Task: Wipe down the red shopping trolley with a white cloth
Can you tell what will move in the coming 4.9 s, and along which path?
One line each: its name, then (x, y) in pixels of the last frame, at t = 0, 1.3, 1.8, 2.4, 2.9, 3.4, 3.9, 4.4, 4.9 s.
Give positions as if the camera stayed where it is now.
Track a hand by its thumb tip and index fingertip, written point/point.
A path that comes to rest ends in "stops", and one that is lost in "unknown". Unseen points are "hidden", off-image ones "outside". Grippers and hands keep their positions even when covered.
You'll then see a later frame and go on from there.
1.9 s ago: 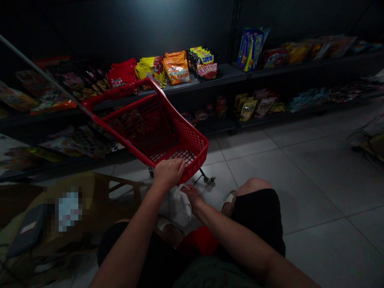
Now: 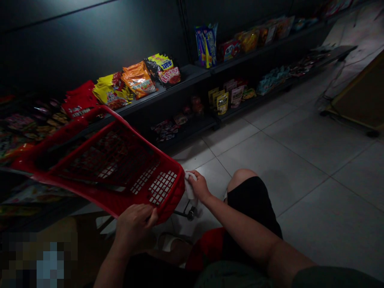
red shopping trolley: (114, 170) (113, 178) (116, 191) (143, 175) (158, 159) (155, 157) (151, 158) (147, 165) (144, 168)
white cloth: (190, 186) (168, 175) (161, 194) (167, 167) (177, 170) (167, 181) (174, 151) (181, 132) (186, 133)
left hand: (154, 209)/(150, 220) (167, 197)/(172, 192) (157, 219)/(164, 212) (153, 218)/(154, 227) (144, 202)/(145, 213) (152, 194)/(154, 207) (160, 198)/(159, 204) (157, 204)/(155, 213) (155, 207)/(152, 217)
right hand: (188, 177)/(186, 174) (165, 171)/(157, 169) (170, 197)/(158, 198) (166, 163)/(159, 161) (177, 175)/(166, 172) (168, 180)/(159, 179) (177, 152)/(176, 143) (183, 125)/(183, 120) (184, 122)/(181, 117)

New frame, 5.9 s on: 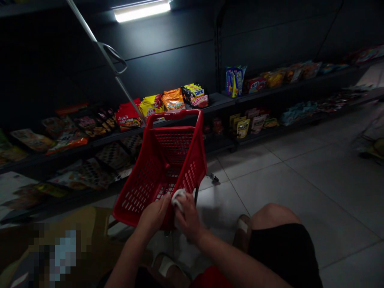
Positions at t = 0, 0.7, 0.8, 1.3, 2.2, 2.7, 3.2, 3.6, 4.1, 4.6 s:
red shopping trolley: (166, 166) (164, 173) (163, 172) (167, 165) (173, 158) stops
white cloth: (178, 198) (192, 166) (197, 158) (180, 197) (176, 210) (180, 205) (182, 200) (186, 202) (186, 201) (185, 199)
left hand: (168, 197)/(171, 204) (169, 212)/(173, 214) (168, 213)/(172, 215) (169, 197)/(174, 200) (171, 189)/(173, 189) (172, 189)/(174, 190) (172, 190)/(175, 191) (173, 191)/(176, 190) (174, 193)/(176, 191) (174, 195)/(175, 192)
right hand: (178, 206)/(175, 196) (194, 165)/(193, 155) (199, 156)/(198, 148) (184, 192)/(181, 183) (177, 209)/(175, 203) (179, 206)/(175, 198) (183, 195)/(180, 188) (186, 195)/(182, 189) (187, 191)/(183, 184) (186, 189)/(182, 182)

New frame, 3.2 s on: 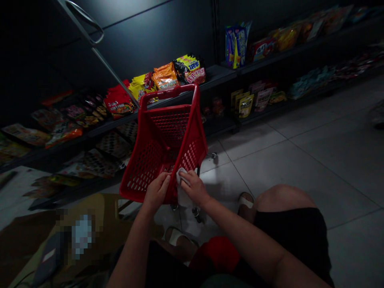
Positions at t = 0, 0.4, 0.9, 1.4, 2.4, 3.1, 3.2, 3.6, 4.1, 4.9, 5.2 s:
white cloth: (182, 186) (186, 187) (186, 186) (184, 184) (189, 175) (190, 172) (192, 170) (193, 165) (195, 167) (197, 166) (198, 159)
left hand: (170, 177)/(174, 177) (170, 177)/(175, 176) (172, 179)/(175, 177) (172, 181)/(173, 178) (170, 189)/(171, 184) (167, 190)/(168, 185) stops
right hand: (183, 181)/(178, 174) (186, 180)/(181, 175) (186, 176)/(182, 169) (185, 174)/(180, 168) (190, 167)/(185, 161) (191, 164)/(187, 157) (193, 159)/(189, 154) (197, 155)/(193, 151) (198, 155)/(193, 151) (199, 156)/(196, 150) (198, 154)/(196, 146)

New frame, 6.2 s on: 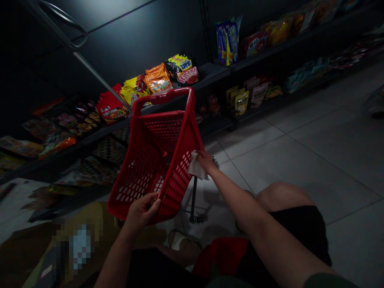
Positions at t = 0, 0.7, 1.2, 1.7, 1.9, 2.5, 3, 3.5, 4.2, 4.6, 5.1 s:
white cloth: (196, 166) (194, 170) (196, 170) (191, 177) (190, 180) (189, 185) (185, 191) (189, 195) (185, 202) (185, 206) (187, 210)
left hand: (160, 200)/(160, 195) (161, 197)/(162, 192) (162, 195)/(163, 190) (164, 192)/(164, 187) (165, 191)/(164, 187) (165, 191)/(165, 186) stops
right hand: (200, 157)/(196, 152) (195, 163)/(191, 155) (196, 163)/(193, 157) (193, 168)/(190, 162) (192, 171)/(189, 164) (192, 175)/(188, 168) (187, 181)/(185, 173) (189, 183)/(186, 177) (188, 190)/(185, 183) (187, 195)/(183, 188) (188, 197)/(183, 192)

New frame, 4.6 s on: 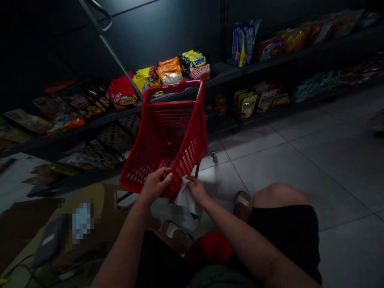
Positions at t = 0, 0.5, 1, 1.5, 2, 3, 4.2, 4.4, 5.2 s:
red shopping trolley: (168, 142) (169, 142) (168, 141) (168, 140) (168, 139) (172, 139) (173, 147) stops
white cloth: (185, 196) (188, 201) (181, 208) (179, 207) (187, 209) (187, 196) (189, 195) (191, 193) (194, 185)
left hand: (173, 176)/(173, 173) (172, 176)/(173, 173) (171, 174)/(172, 172) (172, 175)/(172, 172) (171, 174)/(172, 171) (173, 171)/(174, 168) (169, 181)/(172, 174) (169, 181)/(171, 174) (162, 180)/(162, 182)
right hand: (189, 186)/(185, 180) (189, 189)/(185, 183) (183, 197)/(179, 190) (185, 195)/(182, 187) (188, 196)/(184, 191) (190, 184)/(188, 178) (194, 184)/(194, 177) (196, 183)/(195, 176) (197, 177)/(195, 171)

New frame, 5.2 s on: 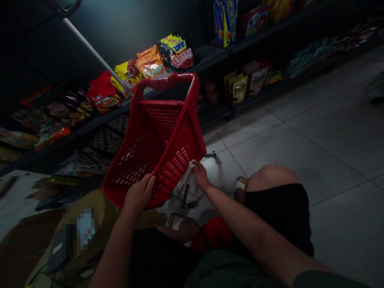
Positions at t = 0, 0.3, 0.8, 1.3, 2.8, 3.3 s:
white cloth: (189, 178) (185, 180) (188, 173) (184, 170) (195, 166) (198, 169)
right hand: (191, 169)/(189, 164) (190, 170)/(187, 164) (192, 165)/(191, 159) (188, 163)/(187, 156) (199, 157)/(196, 152) (200, 160)/(197, 155)

